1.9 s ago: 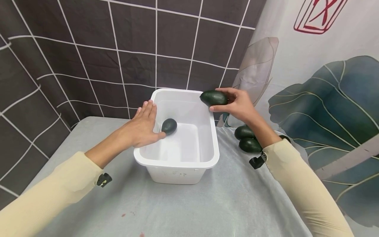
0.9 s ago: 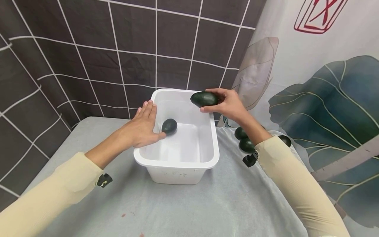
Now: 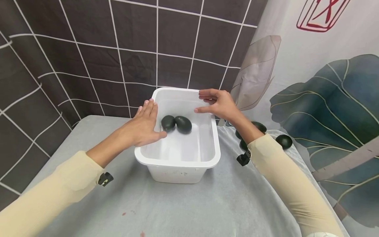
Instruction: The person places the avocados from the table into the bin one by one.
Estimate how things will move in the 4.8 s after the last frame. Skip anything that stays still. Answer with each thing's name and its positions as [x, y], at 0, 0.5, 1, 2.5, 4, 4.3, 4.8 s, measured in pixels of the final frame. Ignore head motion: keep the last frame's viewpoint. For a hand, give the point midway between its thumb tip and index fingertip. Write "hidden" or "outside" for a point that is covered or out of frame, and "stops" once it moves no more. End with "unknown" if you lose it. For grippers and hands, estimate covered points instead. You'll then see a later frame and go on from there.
right hand: [200, 102] [204, 101] [211, 101] [227, 111] [240, 123] [242, 125] [250, 131]

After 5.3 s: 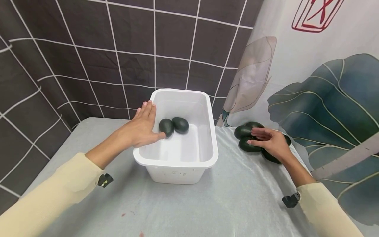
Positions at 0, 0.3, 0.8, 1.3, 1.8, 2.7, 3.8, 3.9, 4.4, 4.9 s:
dark green avocado: [249, 145] [249, 145] [249, 145] [251, 144] [250, 144] [248, 140] [243, 128] [243, 127] [240, 125] [239, 125]
right hand: [254, 135] [256, 138] [256, 142] [255, 145] [254, 144] [254, 139] [250, 127] [249, 126] [246, 124] [246, 123]

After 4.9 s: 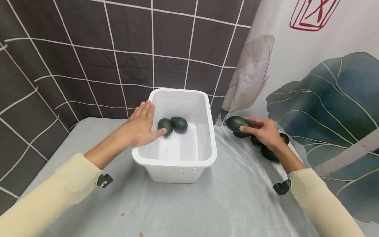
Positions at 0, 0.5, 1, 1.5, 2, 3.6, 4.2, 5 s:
dark green avocado: [238, 124] [239, 120] [237, 118] [235, 116] [233, 110] [226, 96] [216, 93] [204, 92]
right hand: [245, 122] [246, 118] [244, 117] [242, 114] [241, 109] [233, 94] [223, 91] [211, 91]

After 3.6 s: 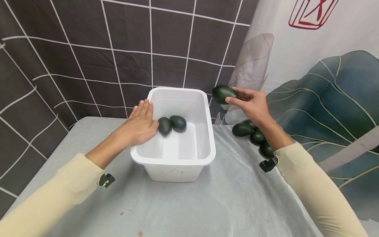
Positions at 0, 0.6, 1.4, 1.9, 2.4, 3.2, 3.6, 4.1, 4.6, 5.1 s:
dark green avocado: [224, 95] [215, 92] [202, 92] [198, 92] [197, 95] [191, 131] stops
right hand: [232, 93] [222, 90] [209, 90] [204, 91] [201, 93] [206, 94] [209, 95] [212, 98] [215, 101] [220, 104]

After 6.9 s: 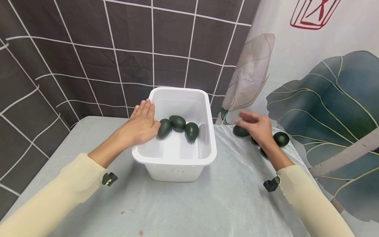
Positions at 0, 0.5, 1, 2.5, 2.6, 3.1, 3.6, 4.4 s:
dark green avocado: [265, 153] [265, 153] [265, 153] [265, 153] [265, 153] [265, 153] [273, 152] [272, 148]
right hand: [241, 116] [253, 120] [261, 126] [279, 143] [279, 144] [281, 150] [279, 153] [280, 150]

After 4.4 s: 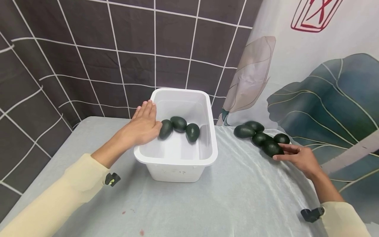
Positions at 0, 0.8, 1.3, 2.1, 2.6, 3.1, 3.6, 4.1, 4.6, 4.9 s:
dark green avocado: [272, 149] [270, 147] [269, 142] [266, 132] [260, 127] [255, 124] [250, 120] [244, 118] [238, 113] [236, 109]
right hand: [281, 152] [279, 149] [278, 145] [273, 133] [267, 128] [261, 125] [256, 121] [251, 119] [245, 113] [243, 110]

